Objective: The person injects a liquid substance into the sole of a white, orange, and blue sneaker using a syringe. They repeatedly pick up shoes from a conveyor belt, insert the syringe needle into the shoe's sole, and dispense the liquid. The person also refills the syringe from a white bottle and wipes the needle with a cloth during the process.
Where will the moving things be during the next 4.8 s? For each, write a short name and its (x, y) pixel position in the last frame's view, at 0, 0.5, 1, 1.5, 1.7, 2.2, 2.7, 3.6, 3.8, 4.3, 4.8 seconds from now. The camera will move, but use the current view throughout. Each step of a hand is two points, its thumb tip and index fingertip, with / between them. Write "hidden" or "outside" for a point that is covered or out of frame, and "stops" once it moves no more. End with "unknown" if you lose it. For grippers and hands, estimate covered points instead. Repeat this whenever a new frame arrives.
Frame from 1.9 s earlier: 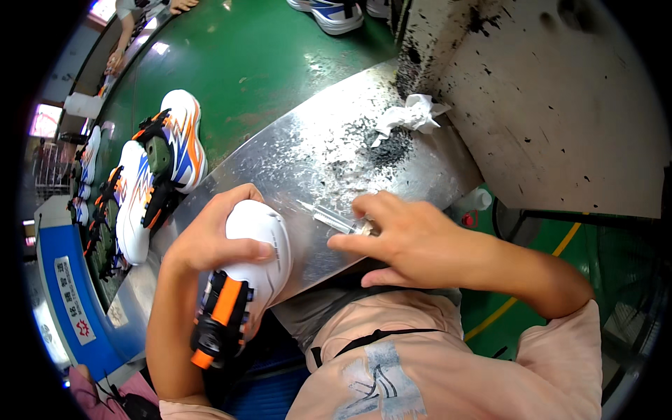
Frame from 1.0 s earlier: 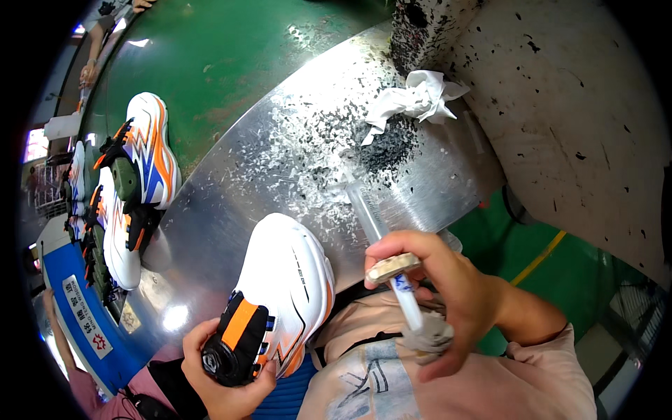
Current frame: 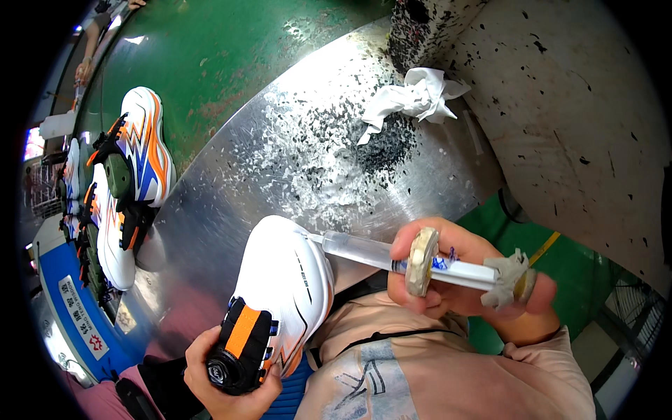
clear syringe with padded plunger: (415, 262) (427, 305) (382, 258) (372, 245) (367, 254) (391, 286) (397, 259) (143, 328) (139, 334) (181, 350) (311, 362)
white, orange and blue sneaker: (275, 302) (270, 305) outside outside stops
white, orange and blue sneaker: (140, 146) (140, 146) (140, 146) (142, 142) (127, 189) (195, 293) (211, 331) (250, 297) (249, 295) (244, 304) (236, 313)
left hand: (270, 371)/(211, 329) (266, 373)/(208, 331) (262, 5)/outside (143, 158)/(117, 158) (106, 218)/(88, 196) (198, 360)/(129, 318) (250, 358)/(241, 346) (290, 374)/(275, 349) (288, 372)/(273, 350) (286, 372)/(280, 352) (279, 355)/(275, 344)
right hand: (471, 272)/(384, 243) (460, 310)/(420, 285) (437, 378)/(363, 226) (386, 342)/(353, 227) (375, 330)/(351, 253) (401, 362)/(373, 265) (404, 346)/(389, 230) (55, 329)/(138, 316) (65, 345)/(146, 317) (119, 413)/(208, 323) outside/(321, 343)

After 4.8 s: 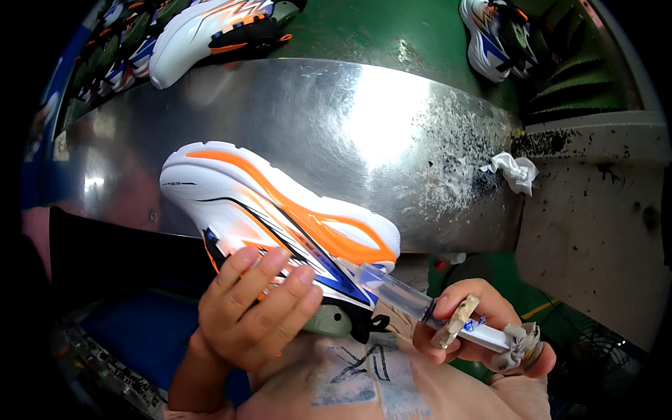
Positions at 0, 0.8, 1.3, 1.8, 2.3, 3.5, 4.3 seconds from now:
clear syringe with padded plunger: (441, 315) (469, 277) (486, 271) (467, 300) (365, 220) (516, 298) (449, 312)
white, orange and blue sneaker: (281, 231) (330, 222) (427, 223) (407, 250) (281, 242) (341, 235) (367, 174)
left hand: (300, 309)/(311, 293) (328, 295)/(304, 236) (376, 217)/(393, 137) (410, 209)/(398, 143) (284, 288)/(288, 290) (294, 269)/(281, 239) (323, 202)/(304, 104)
right hand: (584, 352)/(424, 304) (556, 292)/(449, 273) (545, 295)/(427, 257) (537, 328)/(457, 282) (574, 143)/(335, 212) (585, 325)/(496, 288) (452, 397)/(445, 297)

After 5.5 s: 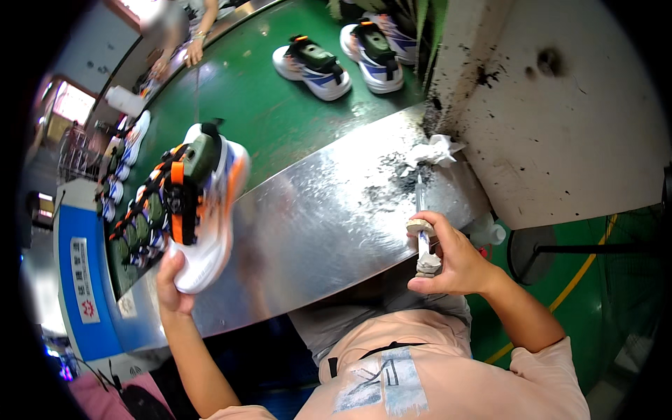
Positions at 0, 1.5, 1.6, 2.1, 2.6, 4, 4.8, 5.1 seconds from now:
clear syringe with padded plunger: (422, 226) (260, 210) (288, 193) (407, 229) (215, 250) (294, 302) (393, 260) (400, 251)
white, orange and blue sneaker: (205, 208) (271, 288) (261, 284) (269, 276) (280, 284) (280, 293) (288, 263) (321, 251)
left hand: (179, 255)/(186, 231) (287, 327)/(289, 315) (268, 316)/(269, 299) (280, 316)/(280, 289) (308, 328)/(308, 318) (309, 339)/(308, 332) (287, 295)/(279, 266) (302, 284)/(292, 224)
right hand: (409, 286)/(413, 218) (308, 161)/(250, 195) (304, 175)/(296, 172) (410, 292)/(406, 217) (163, 165)/(199, 237) (292, 312)/(308, 298) (482, 239)/(379, 264) (459, 233)/(375, 266)

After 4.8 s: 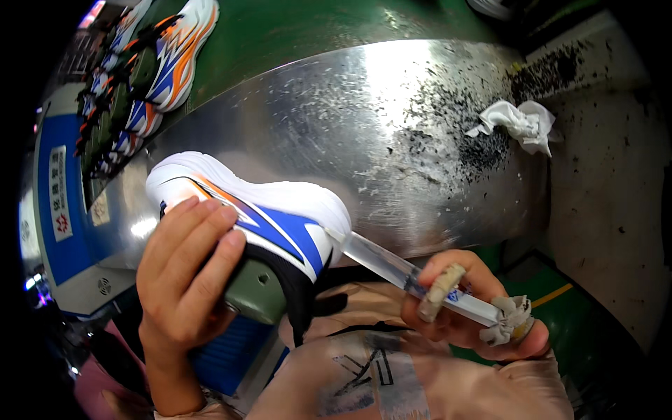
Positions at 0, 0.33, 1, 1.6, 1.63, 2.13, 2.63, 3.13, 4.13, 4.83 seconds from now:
clear syringe with padded plunger: (430, 289) (444, 276) (417, 328) (373, 368) (378, 369) (242, 265) (300, 322) (455, 343) (448, 351) (528, 337)
white, orange and blue sneaker: (252, 231) (308, 226) (337, 254) (321, 268) (318, 268) (225, 279) (252, 270) (262, 280) (298, 234) (281, 207)
left hand: (244, 280)/(233, 241) (268, 271)/(264, 172) (301, 250)/(266, 168) (288, 219)/(247, 158) (287, 218)/(248, 156) (237, 320)/(231, 323) (264, 321)/(246, 339) (248, 320)/(233, 334) (246, 274)/(201, 217) (239, 240)/(200, 140)
right hand: (569, 337)/(399, 270) (546, 304)/(389, 263) (425, 399)/(399, 316) outside/(375, 354) outside/(381, 351) (469, 62)/(250, 240) outside/(350, 283) unknown

